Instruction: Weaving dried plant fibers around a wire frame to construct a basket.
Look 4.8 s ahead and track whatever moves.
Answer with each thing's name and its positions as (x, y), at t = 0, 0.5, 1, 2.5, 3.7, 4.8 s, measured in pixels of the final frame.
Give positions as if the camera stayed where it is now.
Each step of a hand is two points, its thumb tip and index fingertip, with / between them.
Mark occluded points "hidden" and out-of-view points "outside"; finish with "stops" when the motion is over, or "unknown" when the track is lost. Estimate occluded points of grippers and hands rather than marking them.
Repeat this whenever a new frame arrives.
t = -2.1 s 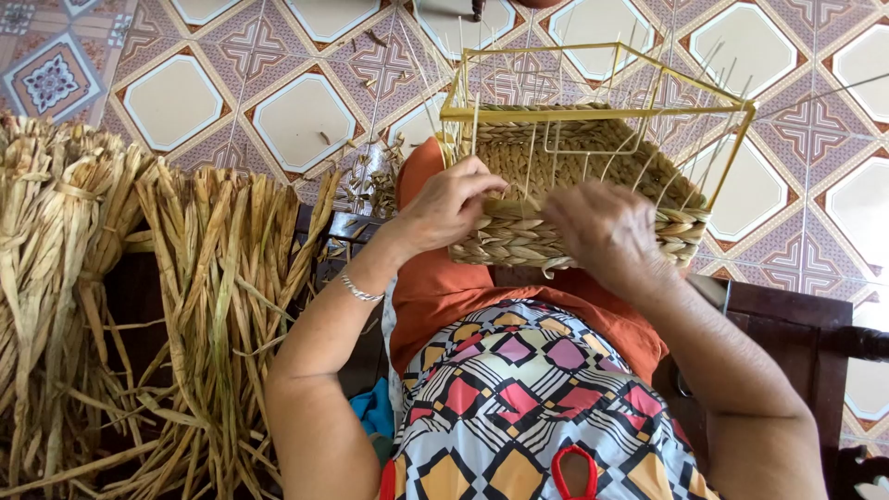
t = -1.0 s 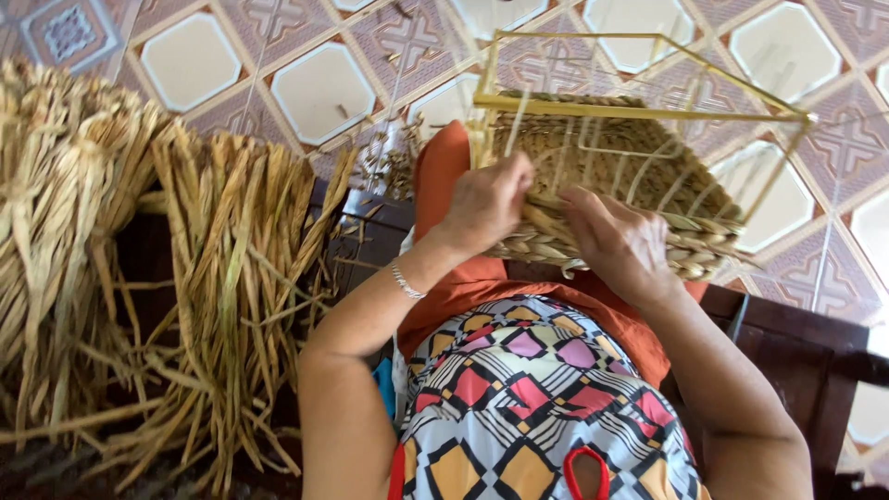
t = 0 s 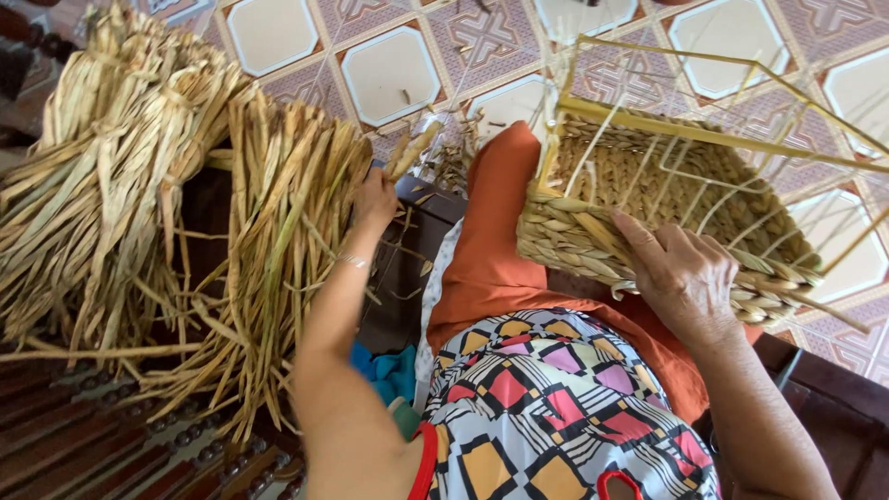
woven basket with yellow wire frame: (667, 194) (701, 203) (728, 210) (722, 208) stops
long dried fiber strand: (408, 150) (605, 250) (692, 302) (747, 311) (689, 299) (679, 277)
left hand: (386, 187)/(385, 183) (517, 269)/(521, 260) (600, 217)/(606, 203) (617, 196)/(627, 191) (637, 225)/(633, 217) (635, 221)/(654, 210)
right hand: (628, 242)/(617, 214) (607, 267)/(603, 238) outside (663, 259)/(651, 240) (672, 231)/(706, 249) (691, 289)/(708, 292)

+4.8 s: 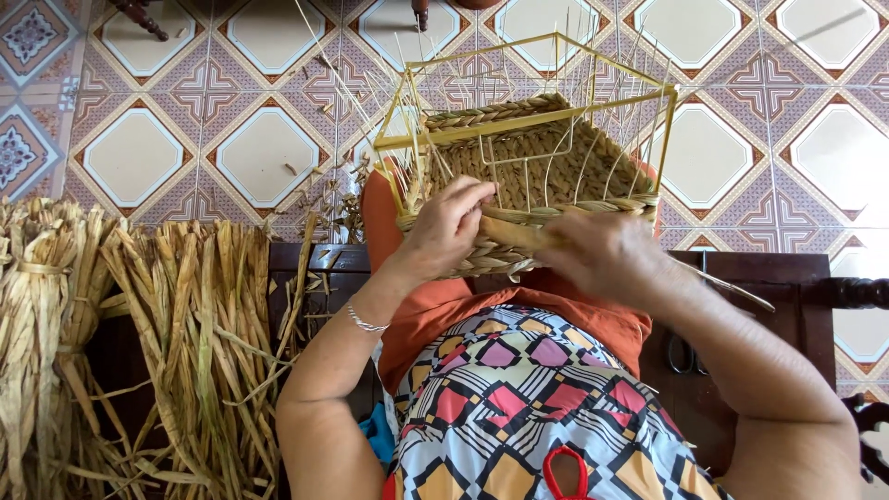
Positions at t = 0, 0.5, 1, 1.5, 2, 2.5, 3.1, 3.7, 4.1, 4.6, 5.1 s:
woven basket with yellow wire frame: (525, 167) (525, 168) (523, 166) (523, 167) (528, 168) (525, 175) (522, 172) (521, 171) (515, 174) (518, 175) (504, 170)
long dried fiber strand: (535, 239) (660, 167) (649, 145) (656, 174) (628, 227) (637, 236) (593, 223) (581, 217) (554, 199) (551, 220) (529, 218)
left hand: (483, 207)/(493, 192) (492, 217)/(501, 212) (506, 217)/(484, 230) (493, 212)/(487, 205) (502, 201)/(488, 178) (496, 232)/(520, 214) (513, 229)/(519, 215) (500, 202)/(487, 201) (512, 218)/(506, 202) (489, 231)/(492, 217) (382, 195)/(380, 202)
right hand: (544, 245)/(561, 242) (499, 185)/(508, 187) (519, 166)/(538, 172) (523, 215)/(562, 212) (608, 250)/(626, 248) (646, 253)/(669, 230) (610, 255)/(582, 231) (534, 202)/(527, 188) (521, 197)/(506, 174) (544, 181)/(531, 176) (540, 184)/(533, 179)

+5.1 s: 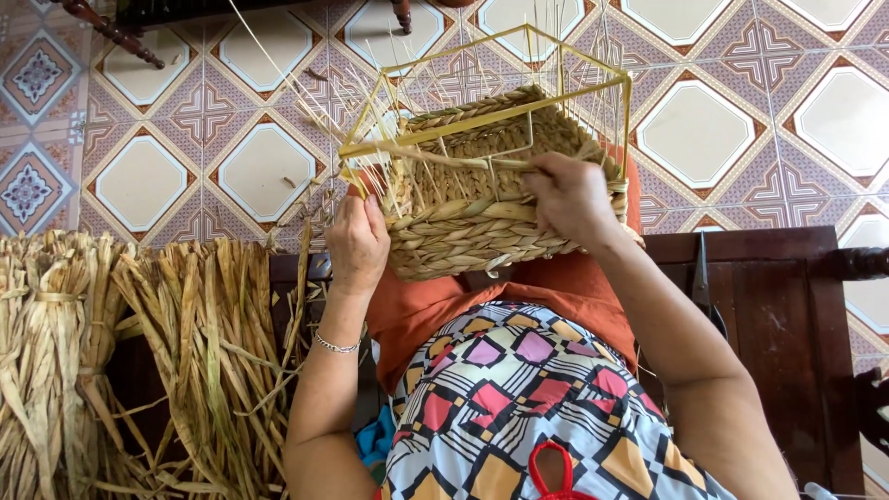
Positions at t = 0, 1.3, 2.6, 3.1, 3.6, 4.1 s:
long dried fiber strand: (521, 212) (546, 230) (567, 233) (651, 219) (601, 261) (540, 205)
left hand: (374, 199)/(373, 207) (474, 217)/(466, 197) (521, 182)/(509, 186) (525, 235)/(536, 194) (521, 209)/(514, 208) (518, 187)/(518, 170)
right hand: (530, 179)/(523, 174) (611, 181)/(599, 201) (562, 253)/(576, 229) (574, 204)/(571, 205) (548, 203)/(567, 192) (547, 221)/(565, 201)

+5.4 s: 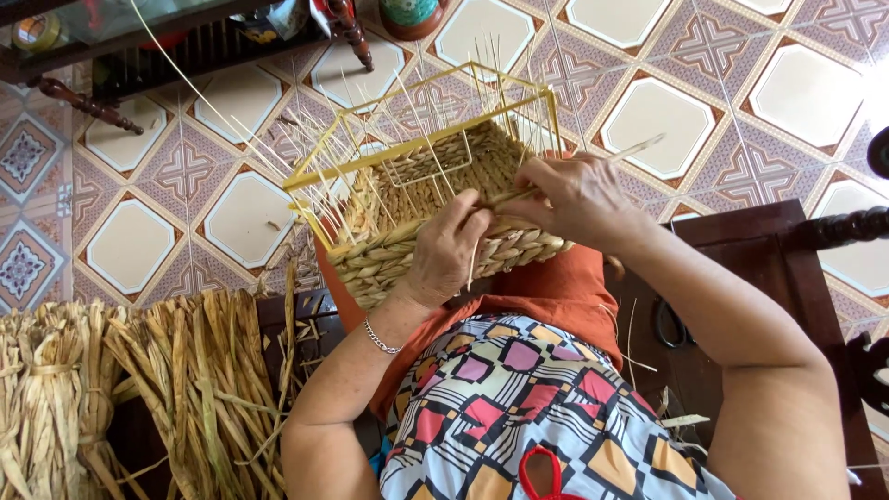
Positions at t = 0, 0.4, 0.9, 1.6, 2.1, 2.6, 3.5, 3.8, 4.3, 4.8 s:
long dried fiber strand: (569, 169) (513, 210) (538, 213) (594, 247) (643, 194) (562, 197) (600, 227) (593, 227) (579, 245) (554, 215)
left hand: (489, 219)/(483, 212) (488, 196)/(484, 199) (497, 192)/(504, 170) (517, 205)/(518, 189) (506, 206)/(500, 207) (509, 182)/(504, 167) (550, 226)/(529, 218) (531, 208)/(531, 188) (518, 195)/(510, 196) (363, 218)/(362, 212)
right hand: (505, 204)/(530, 188) (520, 213)/(538, 199) (564, 217)/(551, 213) (564, 179)/(573, 183) (524, 197)/(551, 191) (549, 232)/(560, 216) (542, 199)/(554, 200) (545, 199)/(549, 196) (542, 191)/(561, 196) (544, 188)/(554, 193)

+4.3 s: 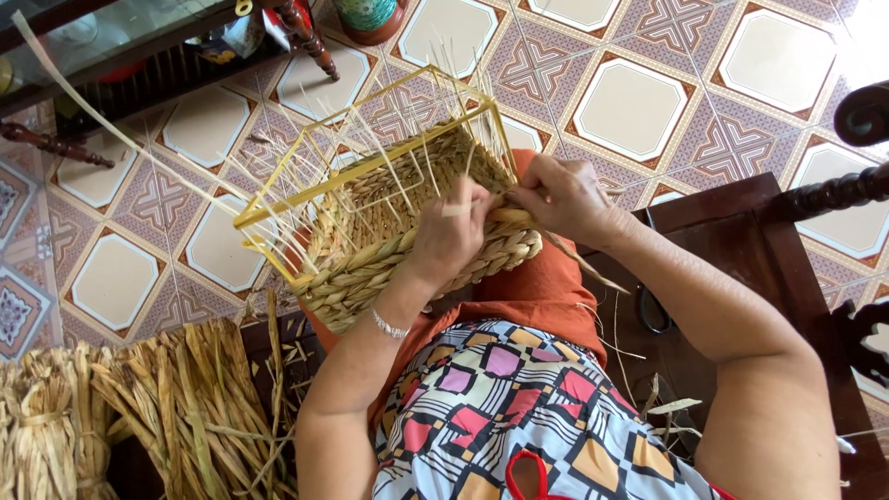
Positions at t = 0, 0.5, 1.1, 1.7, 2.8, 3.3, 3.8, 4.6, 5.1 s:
woven basket with yellow wire frame: (392, 211) (405, 210) (398, 224) (424, 207) (412, 208) (368, 234) (388, 228) (381, 228) (391, 226)
long dried fiber strand: (556, 239) (528, 212) (523, 204) hidden hidden hidden hidden hidden hidden
long dried fiber strand: hidden hidden hidden hidden (269, 326) (532, 228) (654, 165) (568, 192) (594, 148)
left hand: (490, 195)/(482, 198) (333, 236)/(331, 230) (279, 262)/(284, 257) (245, 351)/(243, 346) (278, 330)/(277, 320) (485, 271)/(475, 253) (478, 212)/(473, 209) (476, 198)/(467, 199) (481, 202)/(499, 181)
right hand: (513, 189)/(533, 191) (515, 186)/(526, 189) (518, 174)/(526, 177) (547, 159)/(558, 165) (533, 165)/(543, 158) (546, 222)/(536, 210) (595, 159)/(604, 156) (504, 213)/(518, 200) (528, 194)/(520, 184)

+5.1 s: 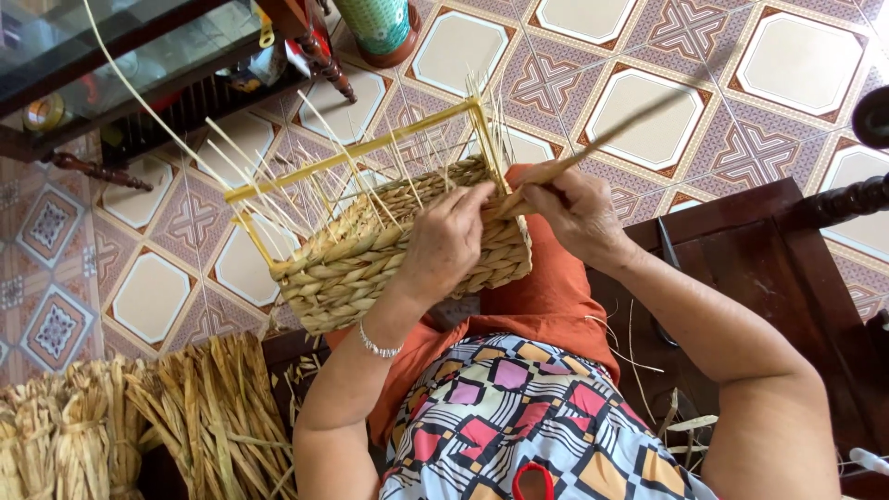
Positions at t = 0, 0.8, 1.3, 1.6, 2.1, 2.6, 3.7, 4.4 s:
woven basket with yellow wire frame: (392, 229) (390, 234) (388, 232) (388, 234) (391, 235) (358, 213) (444, 174) (456, 185)
long dried fiber strand: (590, 149) (531, 219) (545, 225) (542, 228) (566, 141) (462, 166) (440, 144) (406, 195)
left hand: (481, 206)/(497, 184) (502, 197)/(495, 213) (511, 191)/(495, 211) (511, 194)/(492, 210) (516, 191)/(490, 215) (397, 183)/(383, 208) (307, 240)/(310, 251) (332, 244)/(312, 231)
right hand: (526, 196)/(518, 187) (511, 172)/(502, 162) (575, 164)/(560, 171) (574, 230)/(569, 217) (545, 145)/(553, 146) (520, 156)/(526, 173) (588, 111)/(603, 92) (477, 158)/(471, 154)

